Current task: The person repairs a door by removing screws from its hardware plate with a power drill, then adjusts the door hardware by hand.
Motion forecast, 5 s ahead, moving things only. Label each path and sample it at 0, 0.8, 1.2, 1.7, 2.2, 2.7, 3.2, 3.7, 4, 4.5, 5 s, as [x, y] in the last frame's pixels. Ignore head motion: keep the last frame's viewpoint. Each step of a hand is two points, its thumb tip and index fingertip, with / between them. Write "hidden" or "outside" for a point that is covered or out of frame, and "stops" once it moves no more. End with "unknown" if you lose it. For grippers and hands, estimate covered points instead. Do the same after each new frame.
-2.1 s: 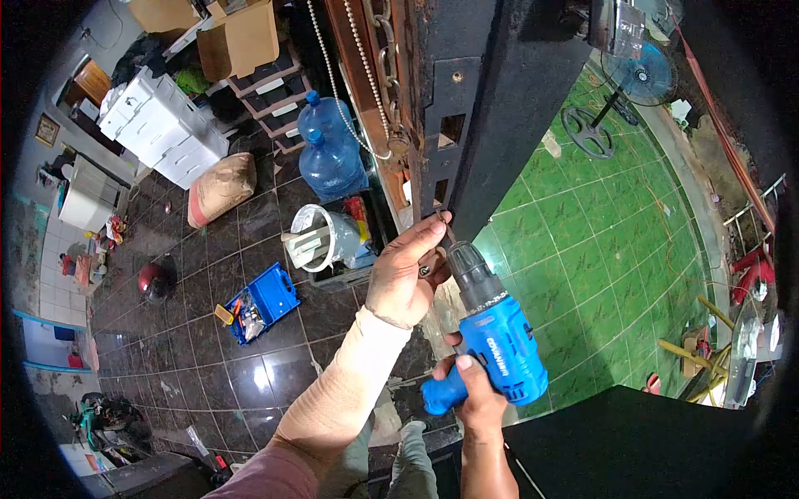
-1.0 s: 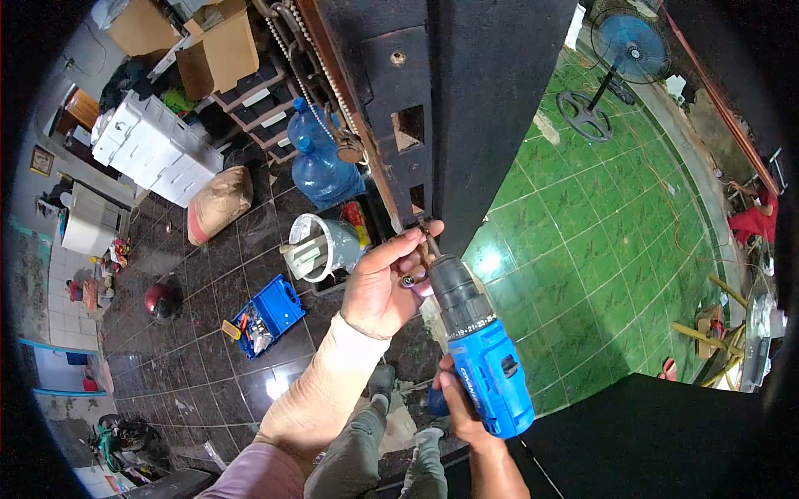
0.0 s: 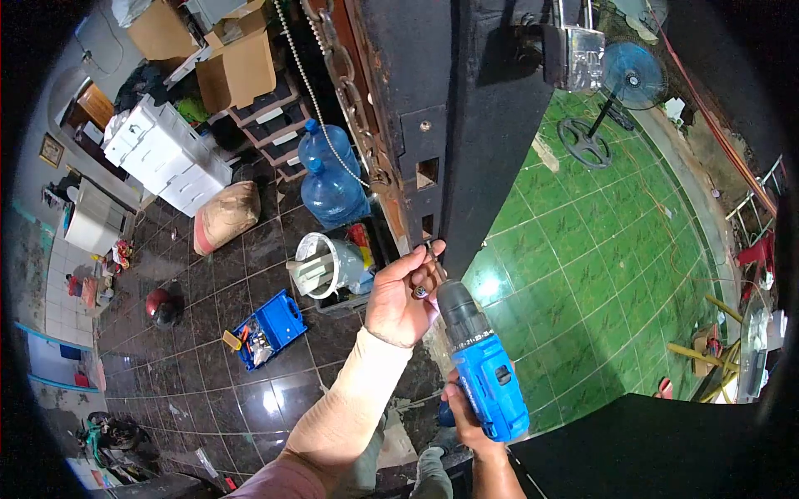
blue cordless drill: [484, 374] [489, 390] [536, 418] [549, 398] [519, 370] [514, 368] [516, 372] [505, 376] [515, 369] [492, 386] [483, 391]
left hand: [420, 246]/[438, 245] [417, 255]/[434, 260] [410, 280]/[432, 300] [397, 252]/[429, 247] [408, 244]/[429, 239] [422, 219]/[436, 213] [415, 214]/[439, 212] [411, 215]/[438, 210] [427, 234]/[442, 227] [482, 250]/[481, 264] [479, 250]/[481, 266]
right hand: [443, 392]/[456, 378] [449, 406]/[468, 387] [487, 438]/[499, 410] [487, 427]/[506, 385] [464, 400]/[475, 366] [462, 395]/[471, 361] [457, 392]/[465, 371] [450, 391]/[477, 368] [456, 394]/[468, 358] [454, 385]/[476, 360] [456, 375]/[466, 378]

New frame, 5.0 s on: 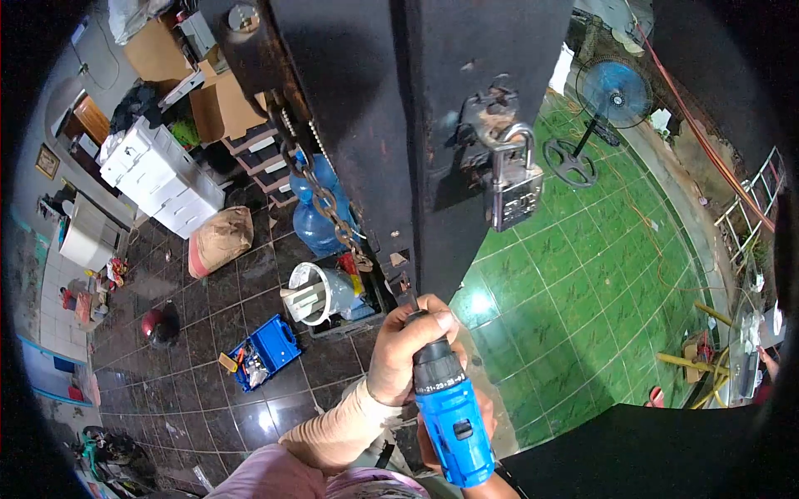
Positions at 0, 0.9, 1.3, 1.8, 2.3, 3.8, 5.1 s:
blue cordless drill: [452, 419] [453, 423] [452, 423] [456, 416] [500, 391] [490, 455] [260, 498]
left hand: [442, 318]/[445, 328] [436, 316]/[449, 318] [437, 315]/[456, 317] [437, 316]/[449, 316] [452, 318]/[461, 310] [445, 364]/[464, 368] [282, 466]/[283, 463]
right hand: [430, 407]/[438, 409] [424, 414]/[432, 398] [445, 418]/[433, 401] [452, 393]/[440, 397] [462, 418]/[451, 400] [468, 472]/[459, 439] [260, 494]/[262, 490]

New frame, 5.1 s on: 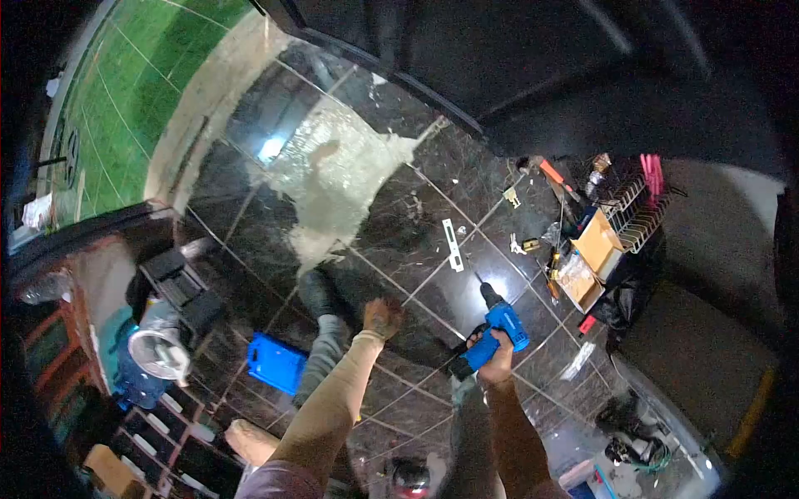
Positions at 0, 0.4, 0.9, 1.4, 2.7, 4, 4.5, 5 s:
blue cordless drill: [502, 329] [519, 294] [510, 282] [510, 281] [507, 287] hidden hidden hidden
long metal strike plate: [452, 245] [459, 243] [461, 243] [461, 257] [458, 284] hidden hidden hidden
left hand: [401, 309]/[397, 308] [463, 262]/[451, 260] [454, 266]/[444, 262] [453, 279]/[452, 279] [429, 279]/[432, 282] unknown
right hand: [494, 330]/[487, 326] [513, 299]/[507, 295] [496, 289]/[497, 290] [476, 293]/[479, 289] [489, 295]/[496, 297] unknown

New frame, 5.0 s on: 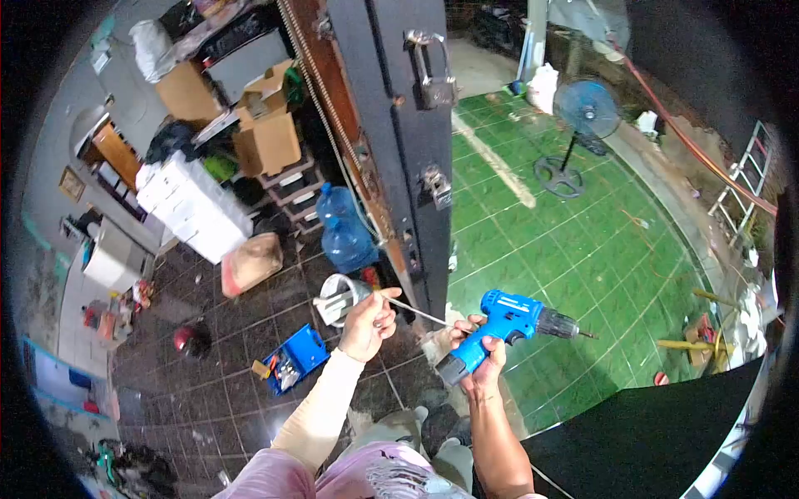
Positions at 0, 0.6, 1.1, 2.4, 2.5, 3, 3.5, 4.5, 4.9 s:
blue cordless drill: [507, 319] [474, 338] [465, 333] [480, 314] [484, 313] [501, 310] [482, 298] [467, 286] [468, 285]
long metal strike plate: [417, 312] [393, 312] [403, 310] [418, 355] [413, 353] [413, 351] [403, 317] [414, 245] [410, 255]
left hand: [378, 292]/[398, 295] [367, 285]/[381, 286] [389, 282]/[391, 291] [417, 363]/[423, 369] [411, 360]/[418, 368] [409, 363]/[409, 370] [389, 322]/[379, 316] [406, 226]/[388, 239] [396, 244]/[382, 255]
right hand: [489, 337]/[474, 316] [442, 362]/[439, 326] [438, 352]/[433, 325] [451, 340]/[442, 302] [454, 338]/[445, 298] [473, 336]/[467, 295] [460, 325]/[448, 299] [437, 291]/[432, 271] [441, 291]/[432, 270]

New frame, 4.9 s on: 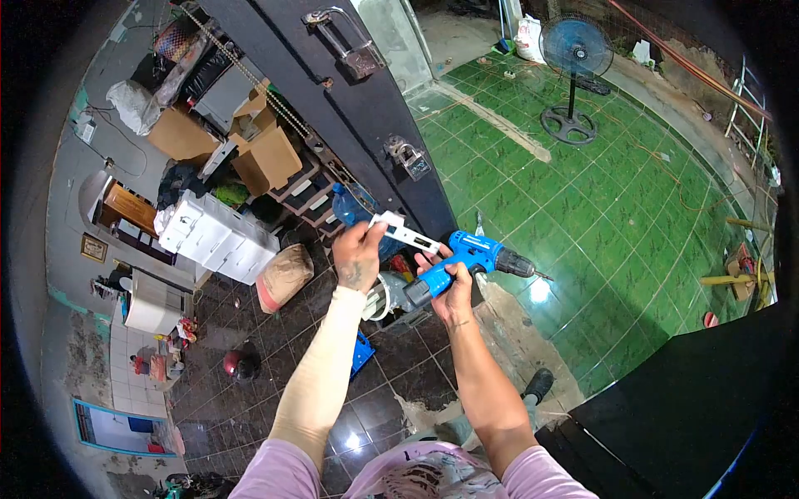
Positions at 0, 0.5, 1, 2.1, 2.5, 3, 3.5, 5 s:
blue cordless drill: [472, 254] [496, 269] [496, 268] [465, 245] [465, 243] [481, 256] [529, 292] [474, 352]
long metal strike plate: [407, 235] [418, 261] [402, 233] [407, 218] [403, 219] [406, 220] [406, 222] [402, 297]
left hand: [386, 226]/[376, 241] [373, 252]/[388, 269] [382, 224]/[371, 233] [399, 203]/[376, 223] [395, 212]/[380, 226] [392, 208]/[377, 227] [395, 207]/[373, 228] [367, 299]/[375, 302]
right hand: [448, 266]/[439, 245] [470, 279]/[465, 262] [463, 287]/[458, 254] [431, 257]/[430, 235] [431, 257]/[430, 235] [450, 279]/[453, 264] [504, 317]/[517, 303] [461, 379]/[466, 355]

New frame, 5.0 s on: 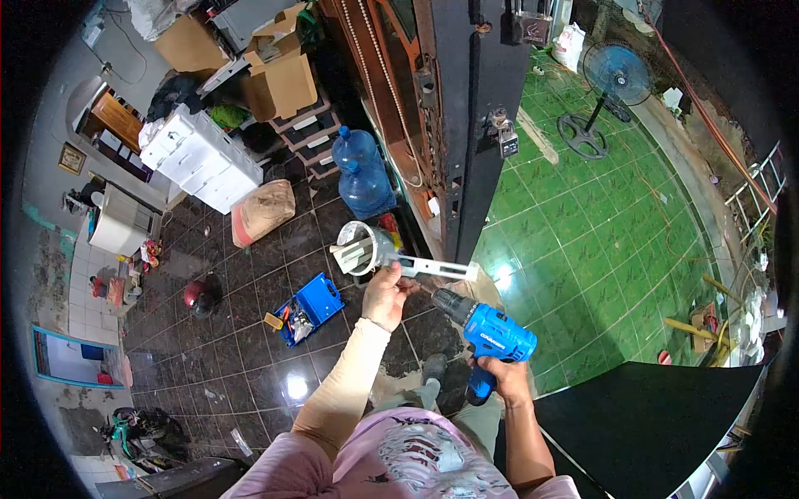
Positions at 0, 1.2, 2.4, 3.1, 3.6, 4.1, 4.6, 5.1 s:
blue cordless drill: [494, 337] [488, 311] [504, 342] [506, 341] [460, 403] [291, 460] [274, 440] [289, 432]
long metal strike plate: [431, 267] [445, 310] [451, 352] [458, 355] [426, 387] [315, 426] [283, 433] [297, 427]
small metal screw: hidden [422, 292] [414, 286] [418, 292] hidden hidden hidden [342, 427]
left hand: [393, 261]/[399, 267] [415, 300]/[425, 305] [397, 283]/[409, 276] [402, 291]/[414, 284] [439, 312]/[438, 315] [331, 424]/[330, 425] [325, 412]/[325, 410] [341, 425]/[343, 425]
right hand: [478, 362]/[485, 339] [480, 329]/[473, 311] [491, 368]/[488, 339] [493, 366]/[490, 342] [436, 410]/[446, 401] [281, 454]/[289, 455] [272, 438]/[275, 435] [287, 430]/[291, 427]

